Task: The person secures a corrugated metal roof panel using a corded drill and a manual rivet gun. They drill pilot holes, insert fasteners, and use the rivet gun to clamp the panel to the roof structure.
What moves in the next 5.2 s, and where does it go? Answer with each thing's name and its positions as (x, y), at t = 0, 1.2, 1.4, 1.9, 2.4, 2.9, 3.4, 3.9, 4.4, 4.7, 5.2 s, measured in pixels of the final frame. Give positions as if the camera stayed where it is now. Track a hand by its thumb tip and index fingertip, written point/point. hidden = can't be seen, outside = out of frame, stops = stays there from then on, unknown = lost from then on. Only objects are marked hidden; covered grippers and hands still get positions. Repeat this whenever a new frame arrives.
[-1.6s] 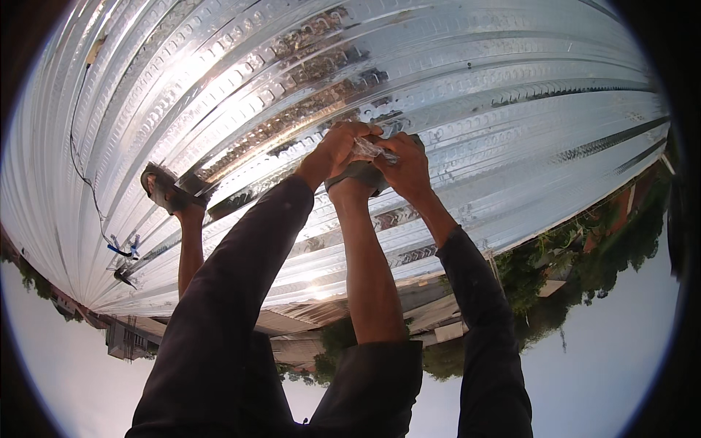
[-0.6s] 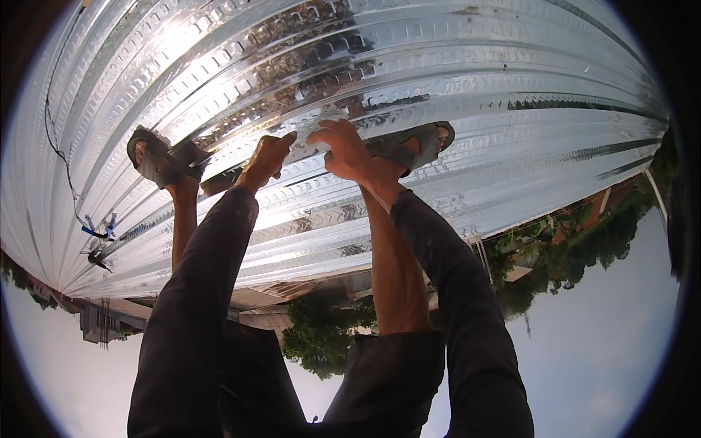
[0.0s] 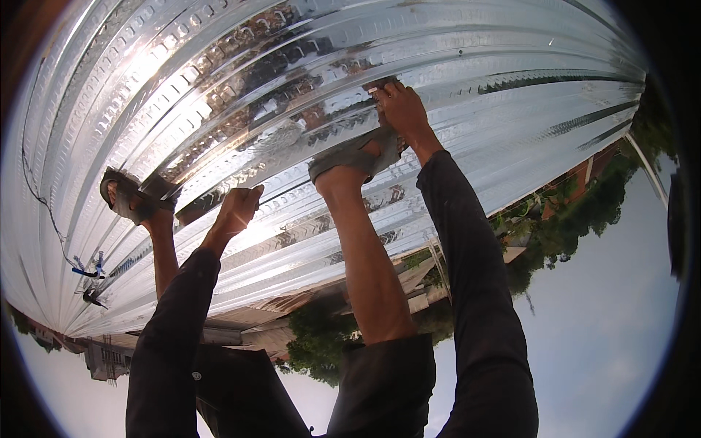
left hand: (262, 187)/(255, 214) (306, 134)/(299, 160) (318, 108)/(318, 135) (331, 119)/(315, 146) (308, 159)/(303, 194) (210, 249)/(234, 284) (95, 400)/(114, 393) (233, 411)/(241, 418) (216, 405)/(218, 411) (204, 407)/(209, 415) (188, 404)/(189, 409)
right hand: (382, 104)/(377, 93) (395, 80)/(400, 83) (383, 91)/(389, 95) (413, 86)/(417, 87) (392, 96)/(398, 98) (238, 293)/(238, 278) outside unknown

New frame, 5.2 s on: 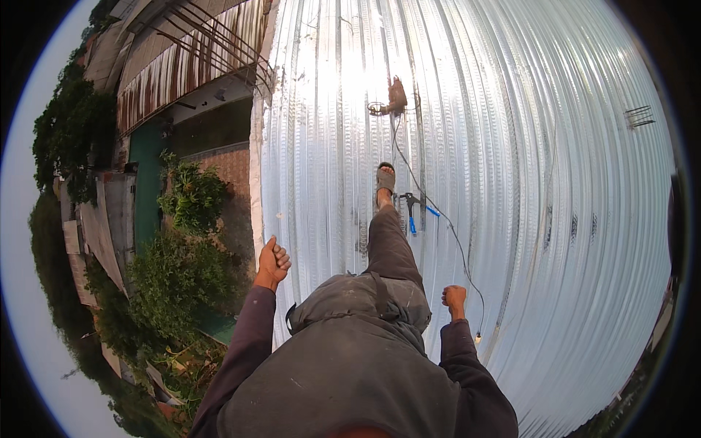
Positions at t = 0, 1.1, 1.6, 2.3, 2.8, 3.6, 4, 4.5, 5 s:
dark corded electric drill: (396, 96) (396, 96) (396, 96) (400, 98) (402, 96) (503, 121) (420, 105) (413, 106) (408, 106)
left hand: (273, 237)/(277, 249) (252, 67)/(256, 70) (320, 61)/(321, 66) (360, 44)/(361, 50) (381, 37)/(381, 42) (425, 102)/(423, 107) (415, 115)/(413, 129) (416, 120)/(408, 127) (413, 119)/(405, 127)
right hand: (448, 288)/(445, 289) (393, 156)/(391, 158) (382, 103)/(382, 109) (394, 115)/(396, 119) (402, 105)/(399, 109) (505, 144)/(517, 144) (421, 131)/(436, 132) (408, 132)/(424, 133) (401, 127)/(415, 134)

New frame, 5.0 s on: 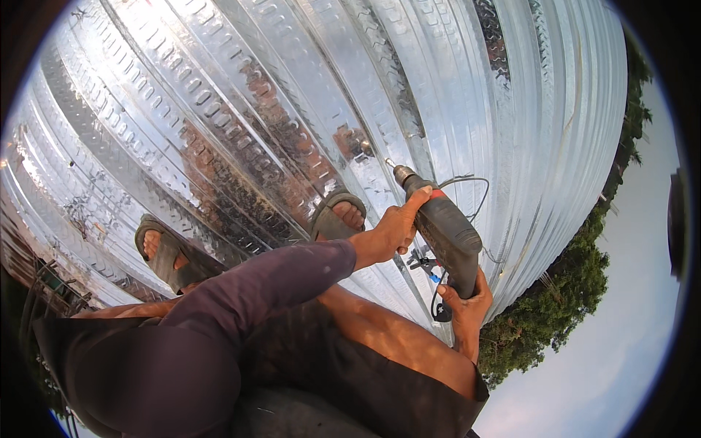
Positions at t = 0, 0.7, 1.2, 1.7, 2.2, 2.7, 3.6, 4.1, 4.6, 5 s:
dark corded electric drill: (447, 227) (449, 224) (455, 223) (527, 205) (484, 226) (481, 221) (484, 212) (484, 213) (535, 205) (537, 162)
left hand: (426, 189)/(414, 222) (424, 190)/(411, 223) (433, 191)/(416, 227) (486, 168)/(464, 204) (441, 191)/(434, 224) (441, 185)/(429, 223) (441, 179)/(436, 219) (442, 182)/(434, 222) (442, 195)/(429, 204) (373, 166)/(373, 162)
right hand: (439, 283)/(461, 260) (438, 276)/(470, 242) (447, 278)/(479, 249) (500, 258)/(517, 241) (466, 273)/(490, 251) (472, 268)/(495, 246) (479, 263)/(499, 233) (477, 262)/(499, 235) (520, 258)/(522, 233) (523, 192)/(509, 177)

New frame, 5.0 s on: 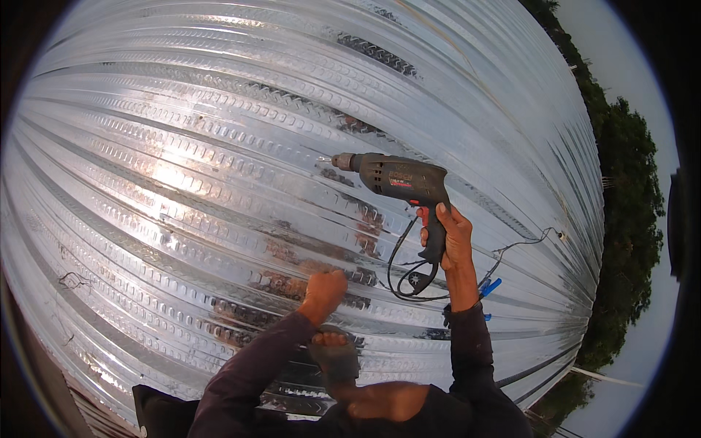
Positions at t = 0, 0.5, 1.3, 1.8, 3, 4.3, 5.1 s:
dark corded electric drill: (407, 181) (389, 172) (447, 215) (407, 272) (401, 271) (430, 232) (437, 231)
left hand: (336, 285)/(334, 283) (337, 287)/(335, 287) (355, 279)/(371, 280) (357, 270)/(380, 291) (352, 272)/(382, 283) (352, 268)/(378, 268) (340, 271)/(347, 277)
right hand: (444, 204)/(428, 201) (424, 191)/(404, 189) (493, 244)/(480, 232) (444, 301)/(455, 265) (432, 306)/(452, 255) (469, 275)/(477, 244) (474, 272)/(480, 242)

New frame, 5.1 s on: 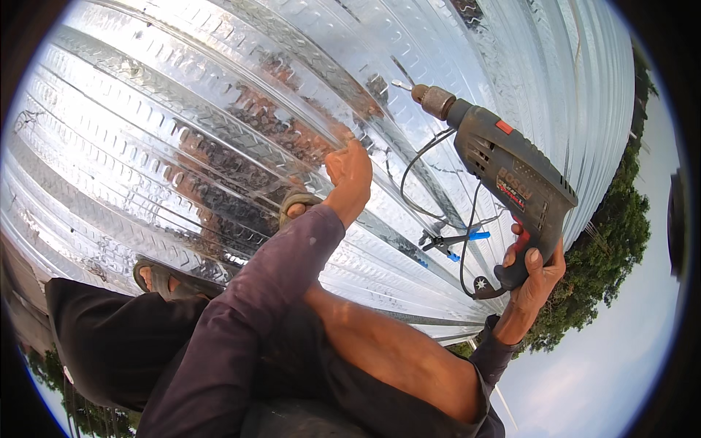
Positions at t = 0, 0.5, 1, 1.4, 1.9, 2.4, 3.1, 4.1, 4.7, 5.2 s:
dark corded electric drill: (513, 170) (475, 194) (460, 189) (455, 182) (464, 174) (464, 169) (470, 176) (492, 82) (475, 70) (463, 77)
left hand: (353, 137)/(357, 147) (345, 141)/(355, 144) (345, 135)/(354, 144) (345, 138)/(356, 145) (357, 153)/(368, 153) (368, 163)/(381, 157) (357, 158)/(362, 154) (341, 157)/(338, 150) (307, 88)/(297, 85) (334, 130)/(347, 129)
right hand: (534, 245)/(538, 212) (505, 262)/(525, 217) (488, 252)/(510, 206) (486, 248)/(512, 195) (495, 231)/(515, 185) (498, 228)/(518, 180) (502, 243)/(526, 196) (517, 133)/(500, 115) (498, 110)/(481, 97) (475, 123)/(475, 126)

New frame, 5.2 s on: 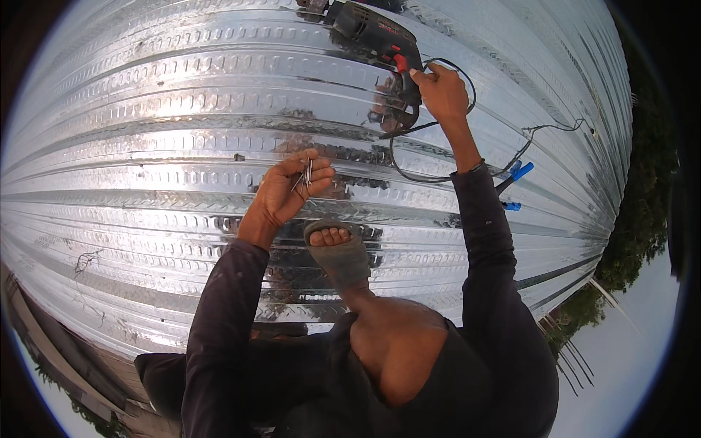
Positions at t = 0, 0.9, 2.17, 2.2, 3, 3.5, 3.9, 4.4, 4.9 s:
dark corded electric drill: (381, 38) (371, 35) (371, 35) (371, 35) outside (125, 269) (127, 309) (125, 313) (132, 333)
handful of metal rivets: (305, 177) (319, 202) hidden hidden (194, 221) hidden hidden hidden hidden
left hand: (302, 161)/(314, 153) (327, 186)/(337, 188) (301, 186)/(310, 187) (296, 181)/(305, 181) (151, 239)/(161, 228) (128, 305)/(128, 277) (136, 342)/(135, 329) (137, 346)/(134, 331) (147, 356)/(140, 349)
right hand: (414, 69)/(422, 70) (343, 166)/(347, 166) (382, 108)/(390, 87) (405, 84)/(419, 66) (425, 6)/(431, 10) (151, 329)/(98, 296) (141, 343)/(119, 326) (138, 348)/(115, 330) (136, 365)/(120, 361)

